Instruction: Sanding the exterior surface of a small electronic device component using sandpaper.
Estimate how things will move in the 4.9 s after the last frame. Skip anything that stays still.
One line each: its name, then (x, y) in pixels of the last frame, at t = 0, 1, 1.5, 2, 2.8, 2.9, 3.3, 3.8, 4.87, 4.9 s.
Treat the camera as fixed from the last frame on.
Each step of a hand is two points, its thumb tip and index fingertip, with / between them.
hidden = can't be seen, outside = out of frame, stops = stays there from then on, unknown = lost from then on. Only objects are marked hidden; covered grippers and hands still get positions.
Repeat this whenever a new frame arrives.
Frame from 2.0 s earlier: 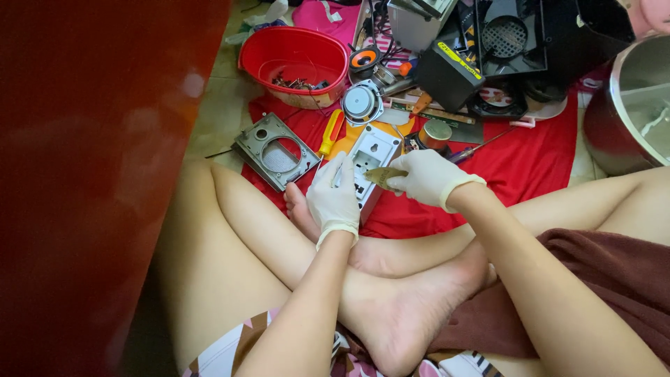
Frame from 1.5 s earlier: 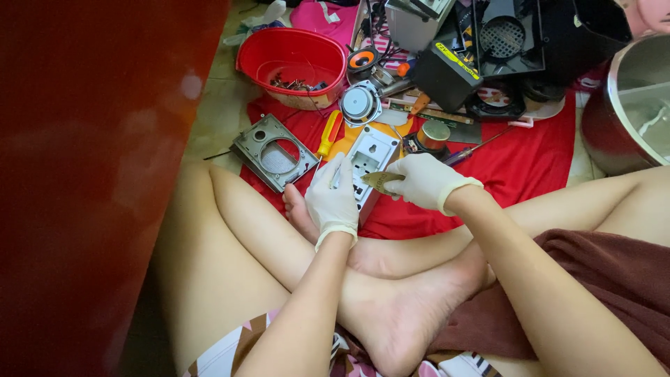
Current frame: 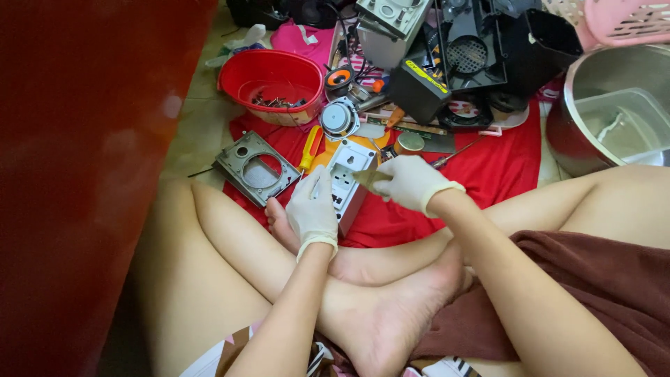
silver speaker housing: (344, 182) (347, 179) (361, 157) (377, 166) (405, 165) (411, 167) (410, 164) (383, 167) (366, 167) (368, 165)
folded piece of sandpaper: (371, 179) (389, 170) (423, 154) (419, 175) (438, 179) (442, 179) (448, 171) (419, 169) (404, 165) (405, 164)
left hand: (329, 171)/(321, 166) (374, 205)/(314, 162) (391, 166)/(332, 150) (408, 166)/(349, 168) (433, 166)/(376, 169) (436, 165)/(381, 170) (424, 158)/(386, 173) (384, 166)/(349, 165) (366, 154)/(308, 163) (372, 159)/(324, 165)
right hand: (376, 191)/(377, 183) (383, 189)/(391, 180) (420, 155)/(414, 181) (401, 176)/(414, 190) (419, 173)/(426, 181) (421, 176)/(429, 183) (426, 168)/(439, 171) (406, 160)/(411, 155) (397, 156)/(398, 153) (400, 154)/(400, 152)

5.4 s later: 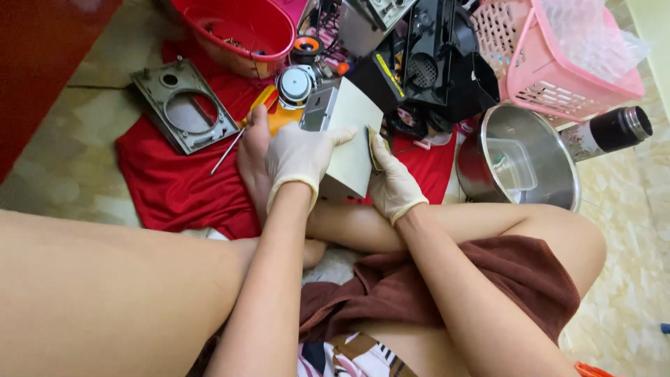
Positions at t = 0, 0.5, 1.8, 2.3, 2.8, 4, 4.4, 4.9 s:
silver speaker housing: (342, 136) (341, 139) (338, 141) (343, 139) (319, 139) stops
folded piece of sandpaper: (375, 147) (371, 148) (370, 155) (374, 156) (350, 151) (341, 140) stops
left hand: (358, 136)/(314, 132) (360, 140)/(309, 131) (348, 135)/(289, 123) (362, 140)/(313, 132) (333, 137)/(297, 142) (304, 136)/(302, 144) stops
right hand: (375, 133)/(366, 133) (372, 136)/(363, 138) (371, 142)/(361, 145) (378, 143)/(364, 145) (341, 149)/(340, 145) (328, 149)/(340, 155) (333, 146)/(342, 144) (332, 146)/(340, 144)

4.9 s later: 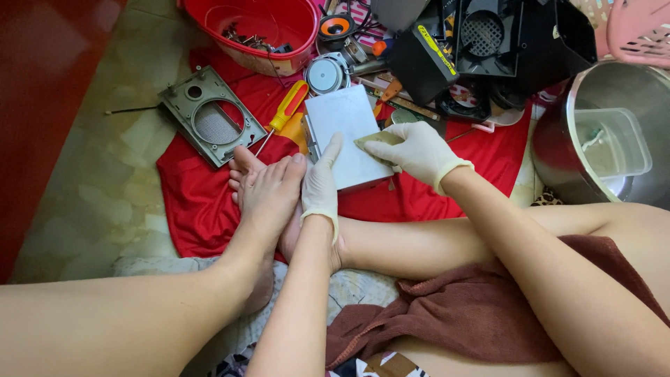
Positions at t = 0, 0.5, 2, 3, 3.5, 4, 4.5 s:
folded piece of sandpaper: (377, 141) (383, 135) (373, 123) (375, 127) (372, 123) (370, 127) (371, 130)
left hand: (329, 140)/(332, 142) (331, 139)/(332, 145) (329, 139)/(333, 141) (356, 131)/(299, 128) (364, 137)/(301, 112) (347, 132)/(319, 108) (340, 135)/(320, 106)
right hand: (363, 151)/(374, 144) (366, 142)/(383, 109) (359, 150)/(356, 117) (367, 139)/(371, 112) (363, 138)/(372, 116) (358, 144)/(374, 128) (357, 145)/(375, 135)

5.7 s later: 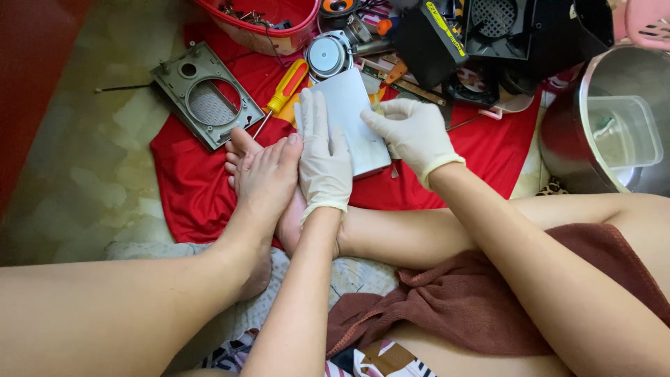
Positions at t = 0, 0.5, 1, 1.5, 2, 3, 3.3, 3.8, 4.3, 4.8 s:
right hand: (359, 117)/(377, 111) (355, 121)/(373, 114) (356, 120)/(375, 113) (355, 127)/(373, 117) (354, 128)/(374, 117) (351, 132)/(372, 116) stops

